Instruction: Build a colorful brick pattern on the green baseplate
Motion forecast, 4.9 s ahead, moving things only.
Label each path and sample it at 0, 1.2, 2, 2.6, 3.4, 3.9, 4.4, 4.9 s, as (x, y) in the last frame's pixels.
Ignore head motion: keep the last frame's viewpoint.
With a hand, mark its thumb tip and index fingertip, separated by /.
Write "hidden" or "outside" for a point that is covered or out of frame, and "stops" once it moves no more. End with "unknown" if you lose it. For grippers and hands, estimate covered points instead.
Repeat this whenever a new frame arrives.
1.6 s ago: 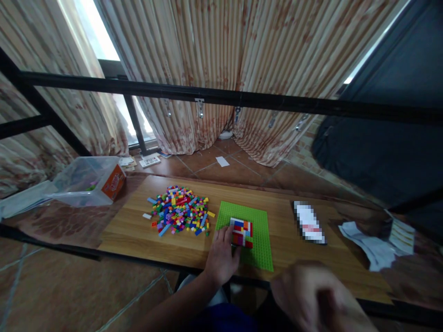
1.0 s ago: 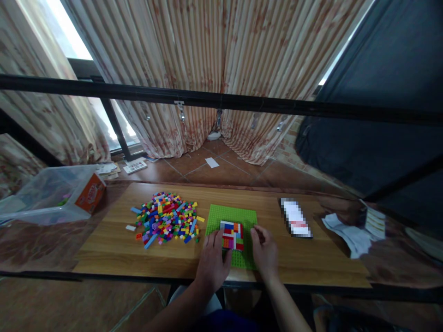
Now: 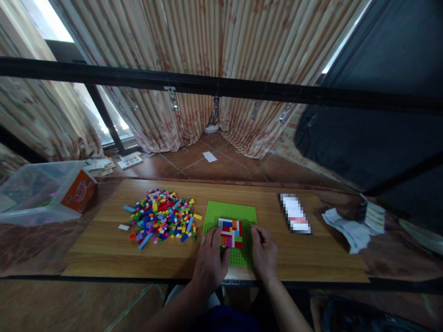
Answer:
left hand: (225, 247)/(223, 229) (240, 264)/(237, 234) (228, 255)/(229, 235) (227, 255)/(229, 235) (180, 253)/(180, 234) (145, 246)/(142, 236) (146, 236)/(142, 226) (149, 225)/(149, 225)
right hand: (255, 229)/(250, 228) (253, 230)/(248, 229) (243, 224)/(241, 223) (235, 212)/(233, 213) (228, 242)/(234, 225) (224, 250)/(233, 227) stops

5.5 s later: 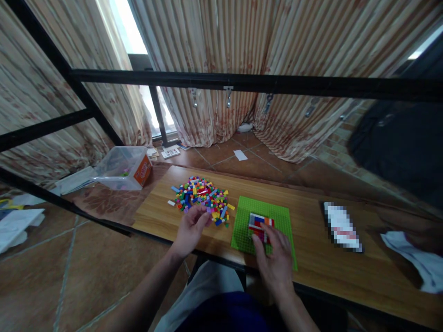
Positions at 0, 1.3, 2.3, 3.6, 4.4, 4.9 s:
yellow brick: hidden hidden hidden (199, 201) (242, 217) (257, 214)
left hand: (212, 213)/(209, 212) (212, 217)/(212, 215) (191, 203)/(197, 196) (180, 202)/(185, 196) (177, 199)/(178, 195) (222, 212)/(224, 205)
right hand: (255, 237)/(259, 225) (210, 210)/(208, 215) (205, 196)/(201, 194) (196, 200)/(197, 199) (240, 218)/(241, 216) (261, 214)/(258, 214)

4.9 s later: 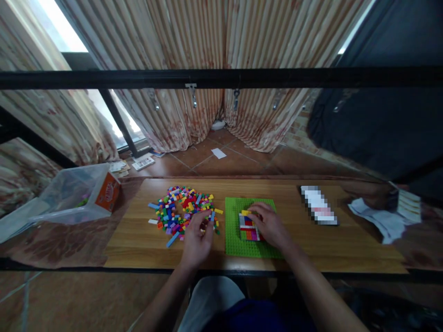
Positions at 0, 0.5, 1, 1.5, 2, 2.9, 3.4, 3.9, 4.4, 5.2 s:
left hand: (210, 222)/(211, 214) (239, 211)/(241, 206) (240, 213)/(240, 207) (239, 212)/(241, 206) (234, 219)/(237, 212) (174, 214)/(173, 211) (176, 207)/(179, 201) (176, 206)/(178, 204) (177, 203)/(176, 200) (253, 217)/(257, 213)
right hand: (250, 213)/(246, 213) (246, 215)/(244, 216) (246, 215)/(243, 216) (267, 207)/(261, 207) (276, 215)/(273, 215) (275, 218)/(274, 217) (274, 218)/(273, 217) (274, 218)/(273, 216) (274, 217)/(273, 216) (276, 214)/(271, 215)

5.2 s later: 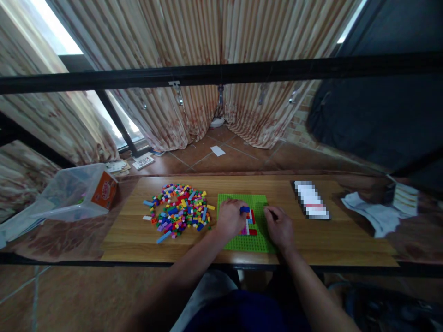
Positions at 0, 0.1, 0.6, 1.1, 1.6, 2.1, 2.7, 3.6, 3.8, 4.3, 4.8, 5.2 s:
left hand: (243, 213)/(248, 209) (245, 213)/(248, 210) (244, 213)/(247, 209) (244, 208)/(246, 211) (246, 210)/(247, 214) (249, 214)/(252, 210) (250, 214)/(253, 211) (250, 214)/(251, 212) (250, 214)/(252, 213) (237, 202)/(243, 201) (213, 219)/(219, 217) (169, 224)/(174, 218)
right hand: (266, 210)/(263, 211) (267, 210)/(263, 211) (267, 210)/(263, 211) (267, 210)/(263, 211) (267, 210)/(263, 211) (267, 210)/(263, 211) (267, 210)/(263, 211) (253, 207)/(251, 211) (253, 207)/(251, 212) (258, 205)/(252, 212) (249, 209)/(252, 211) (255, 210)/(255, 212)

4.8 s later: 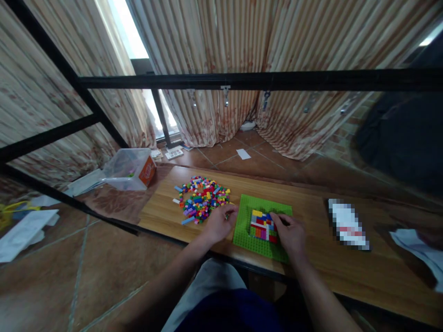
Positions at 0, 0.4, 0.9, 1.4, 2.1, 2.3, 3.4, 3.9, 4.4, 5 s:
dark green brick: hidden hidden hidden hidden hidden hidden hidden (247, 228) (261, 229) (265, 215)
left hand: (235, 214)/(241, 214) (194, 209)/(199, 205) (194, 200)/(200, 196) (198, 201)/(200, 198) (210, 204)/(213, 200) (208, 206)/(211, 202) (198, 195)/(199, 193) (245, 225)/(245, 227) (260, 225)/(261, 228) (249, 231)/(250, 227)
right hand: (272, 214)/(274, 218) (278, 216)/(277, 219) (302, 233)/(299, 233) (298, 233)/(295, 233) (297, 231)/(293, 232) (297, 232)/(294, 232) (296, 231)/(294, 233) (273, 235)/(275, 223) (260, 235)/(258, 223) (264, 219)/(264, 212)

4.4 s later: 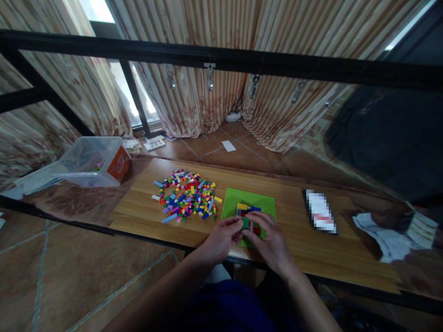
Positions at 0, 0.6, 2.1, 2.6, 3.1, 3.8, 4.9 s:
dark green brick: (246, 223) (250, 208) stops
left hand: (245, 220)/(246, 222) (234, 225)/(236, 221) (234, 229)/(238, 227) (227, 229)/(230, 227) (186, 224)/(189, 219) (163, 200)/(168, 194) (228, 213)/(232, 210)
right hand: (245, 230)/(244, 218) (249, 212)/(249, 205) (249, 215)/(246, 209) (269, 217)/(270, 208) (281, 235)/(280, 232) (281, 239)/(279, 234) (281, 236)/(276, 232)

